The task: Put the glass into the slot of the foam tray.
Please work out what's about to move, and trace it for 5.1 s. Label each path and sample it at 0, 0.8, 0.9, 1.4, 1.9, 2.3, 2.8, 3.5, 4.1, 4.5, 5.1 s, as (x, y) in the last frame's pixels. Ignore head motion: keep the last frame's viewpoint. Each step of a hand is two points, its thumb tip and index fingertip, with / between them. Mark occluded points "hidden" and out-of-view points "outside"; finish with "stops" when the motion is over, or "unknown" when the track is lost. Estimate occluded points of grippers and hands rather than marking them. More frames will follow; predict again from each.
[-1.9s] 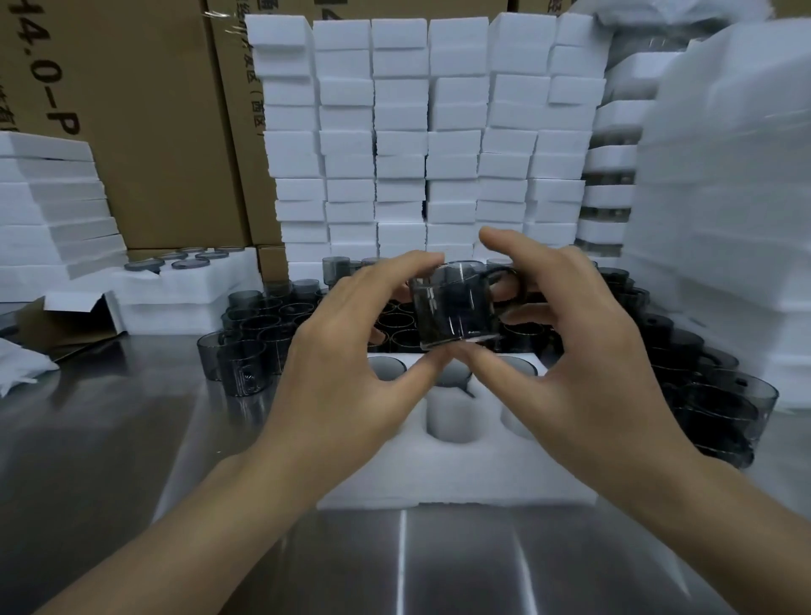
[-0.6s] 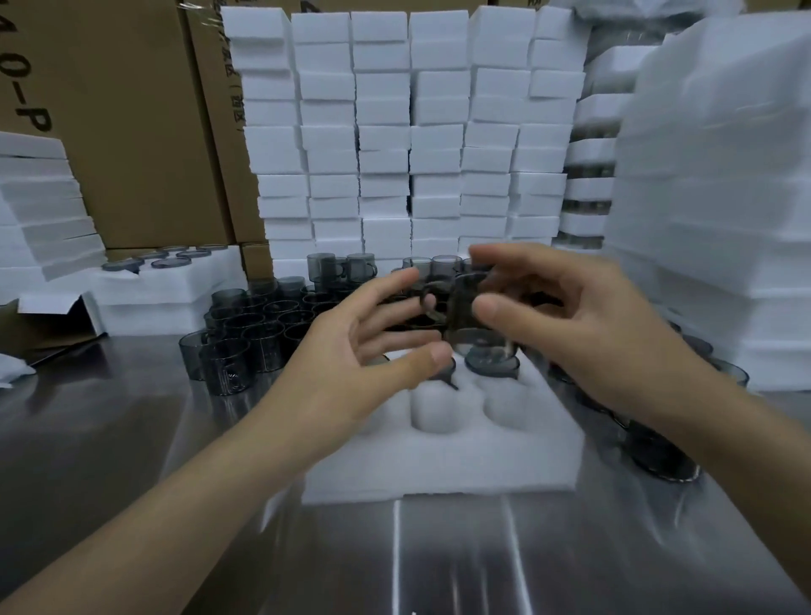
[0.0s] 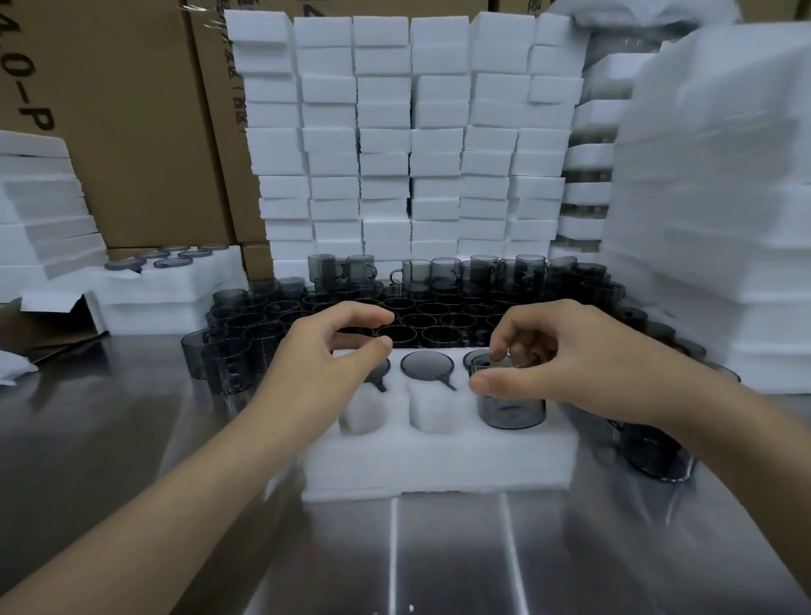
smoky glass mug: (509, 393) (514, 407) (515, 407) (535, 377) stops
smoky glass mug: hidden hidden hidden hidden hidden hidden hidden (445, 233) (490, 264) (524, 227) (520, 199)
left hand: (384, 339)/(395, 317) (389, 339)/(402, 326) (387, 339)/(399, 325) (445, 489)/(457, 381) (458, 459)/(472, 369) (458, 326)/(455, 322) (455, 328)/(446, 325) (406, 245)/(421, 246) (442, 251)/(470, 267) (491, 226)/(511, 244) (482, 216)/(510, 229)
right hand: (476, 377)/(492, 360) (484, 406)/(493, 386) (485, 406)/(495, 394) (613, 287)/(603, 283) (532, 318)/(528, 316) (498, 350)/(495, 347) (498, 350)/(495, 346) (489, 349)/(494, 352) (491, 280)/(499, 236) (542, 228)/(559, 191) (559, 222)/(570, 165)

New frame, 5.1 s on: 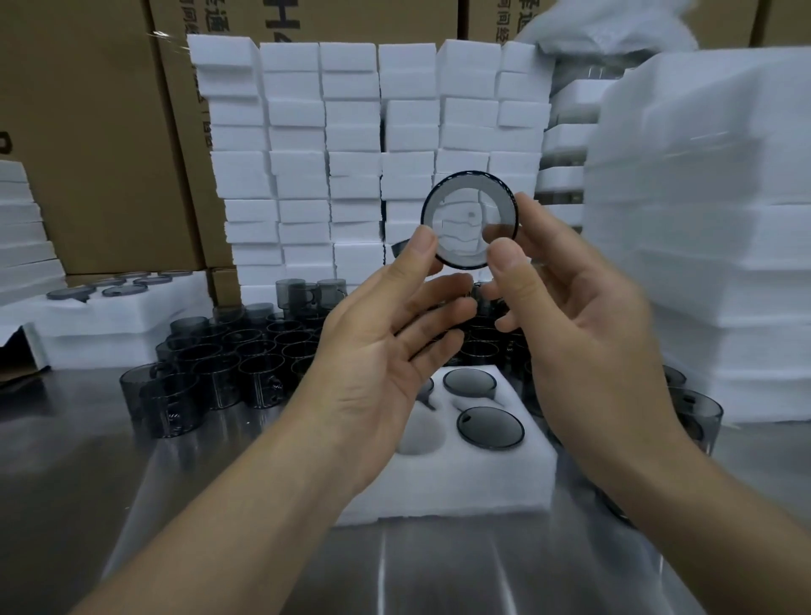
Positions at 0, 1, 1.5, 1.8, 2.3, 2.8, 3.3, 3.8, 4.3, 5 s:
smoky glass mug: (469, 221) (470, 242) (479, 230) (471, 248) (461, 265) (451, 276) (459, 282) (466, 276) (450, 303) (407, 388)
left hand: (426, 240)/(461, 253) (430, 278)/(450, 220) (439, 267)/(456, 227) (443, 262)/(472, 268) (420, 256)/(466, 280) (408, 268)/(470, 291) (398, 287)/(462, 292) (434, 282)/(491, 289) (476, 291)/(468, 282) (450, 379)/(396, 383)
right hand: (510, 245)/(524, 184) (487, 295)/(506, 205) (482, 290)/(515, 198) (453, 300)/(500, 206) (467, 313)/(492, 225) (456, 316)/(484, 230) (454, 320)/(483, 237) (447, 315)/(478, 241) (459, 346)/(464, 252) (436, 411)/(406, 339)

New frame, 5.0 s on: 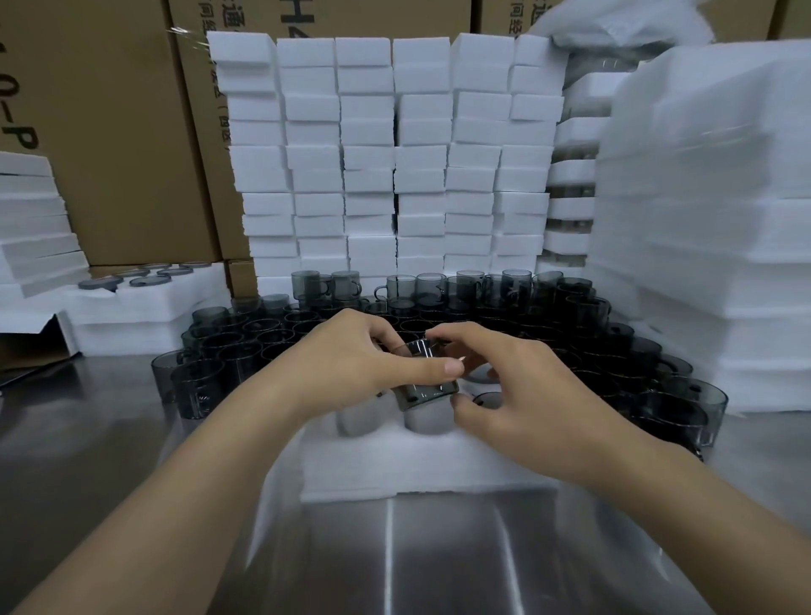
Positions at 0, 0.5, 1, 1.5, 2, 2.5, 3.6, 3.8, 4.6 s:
smoky glass mug: (423, 374) (425, 394) (427, 404) (430, 413) stops
smoky glass mug: hidden hidden hidden hidden (591, 403) (570, 340) (446, 264) (454, 250) (455, 227)
left hand: (466, 364)/(413, 369) (456, 421)/(424, 366) (410, 351)/(416, 369) (446, 359)/(465, 339) (436, 326)/(435, 351) (436, 316)/(452, 341) (456, 297)/(421, 218) (458, 286)/(418, 208) (462, 278)/(428, 188)
right hand: (452, 394)/(423, 328) (437, 379)/(421, 378) (418, 400)/(413, 380) (515, 348)/(478, 349) (588, 409)/(605, 415) (548, 308)/(532, 304) (492, 286)/(493, 266) (499, 280)/(500, 263) (497, 270)/(502, 271)

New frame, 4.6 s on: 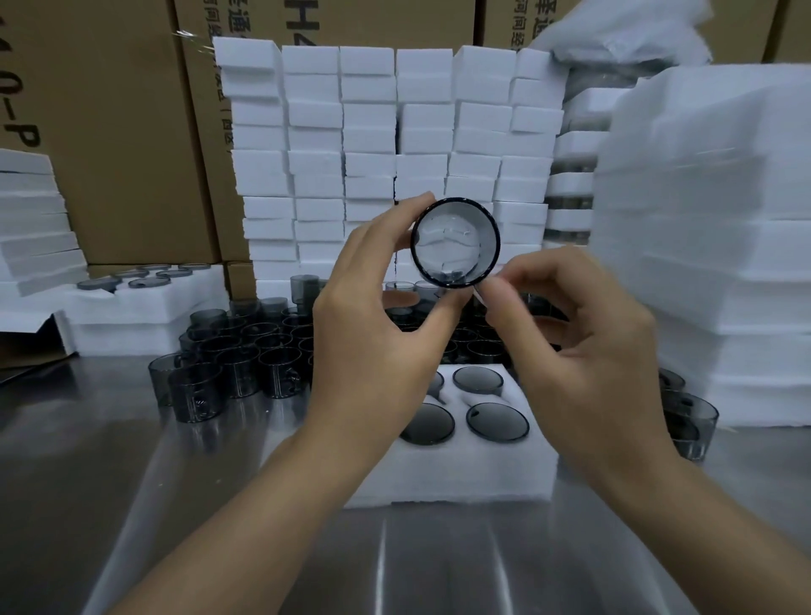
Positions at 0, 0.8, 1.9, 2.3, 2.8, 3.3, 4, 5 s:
smoky glass mug: (455, 242) (503, 267) (478, 262) (468, 266) (481, 282) (465, 278) (464, 291) (470, 283)
left hand: (460, 292)/(429, 204) (469, 347)/(488, 217) (426, 247)/(463, 282) (418, 245)/(457, 287) (435, 273)/(452, 274) (459, 278)/(466, 280) (428, 268)/(482, 288) (433, 289)/(488, 303)
right hand: (494, 286)/(500, 287) (466, 312)/(544, 239) (484, 275)/(484, 263) (503, 274)/(477, 283) (521, 270)/(500, 235) (474, 320)/(502, 235) (462, 333)/(487, 247) (465, 330)/(497, 236)

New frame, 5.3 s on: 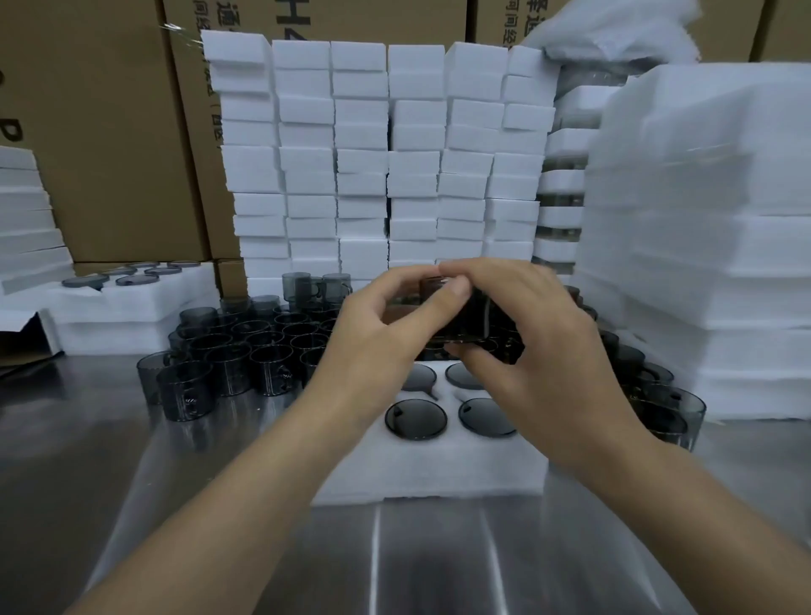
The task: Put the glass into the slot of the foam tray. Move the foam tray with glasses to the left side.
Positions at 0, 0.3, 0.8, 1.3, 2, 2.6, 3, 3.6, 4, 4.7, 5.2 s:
smoky glass mug: (487, 417) (487, 417) (487, 417) (487, 417) (487, 417) (487, 417) (487, 417) (366, 307) (71, 310) (113, 327) (109, 324)
smoky glass mug: (416, 420) (416, 420) (416, 420) (416, 420) (416, 420) (416, 420) (416, 420) (269, 337) (1, 327) (72, 344) (57, 339)
smoky glass mug: (454, 311) (419, 330) (347, 393) (339, 401) (341, 419) (346, 421) (349, 422) (148, 372) outside (24, 367) (5, 371)
white foam tray with glasses: (421, 435) (421, 435) (421, 435) (421, 435) (421, 435) (421, 435) (412, 430) (286, 342) outside (36, 366) (0, 355)
left hand: (460, 285)/(463, 275) (439, 319)/(423, 276) (367, 385)/(364, 337) (362, 433)/(368, 362) (366, 414)/(362, 355) (415, 399)/(395, 352) (375, 403)/(350, 368) (159, 360)/(150, 328) outside outside (144, 259)/(117, 205)
right hand: (466, 347)/(451, 270) (437, 371)/(424, 284) (446, 369)/(438, 288) (446, 367)/(438, 296) (441, 375)/(435, 336) (422, 402)/(420, 357) (416, 391)/(418, 356) (462, 290)/(461, 271) (407, 376)/(392, 349) (417, 374)/(402, 358) (394, 421)/(386, 405)

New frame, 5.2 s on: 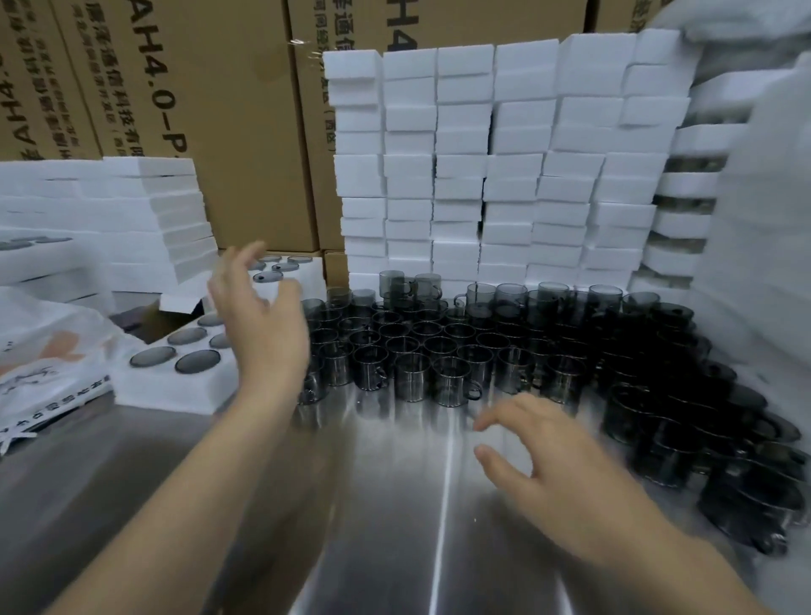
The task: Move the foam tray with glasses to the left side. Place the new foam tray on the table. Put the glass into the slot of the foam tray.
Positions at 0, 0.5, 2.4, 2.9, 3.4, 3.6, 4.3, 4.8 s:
empty white foam tray: hidden hidden (509, 443) (492, 485) stops
left hand: (285, 284)/(268, 242) (498, 437)/(516, 442) (408, 395)/(428, 406) (447, 399)/(409, 418) (438, 401)/(401, 413) (437, 400)/(402, 414) (438, 398)/(399, 409) (438, 401)/(396, 405)
right hand: (477, 444)/(470, 425) (488, 456)/(488, 456) (391, 501)/(372, 458) (536, 410)/(539, 433) (529, 411)/(542, 440) (524, 413)/(538, 442) (677, 401)/(655, 388) (614, 423)/(619, 399)

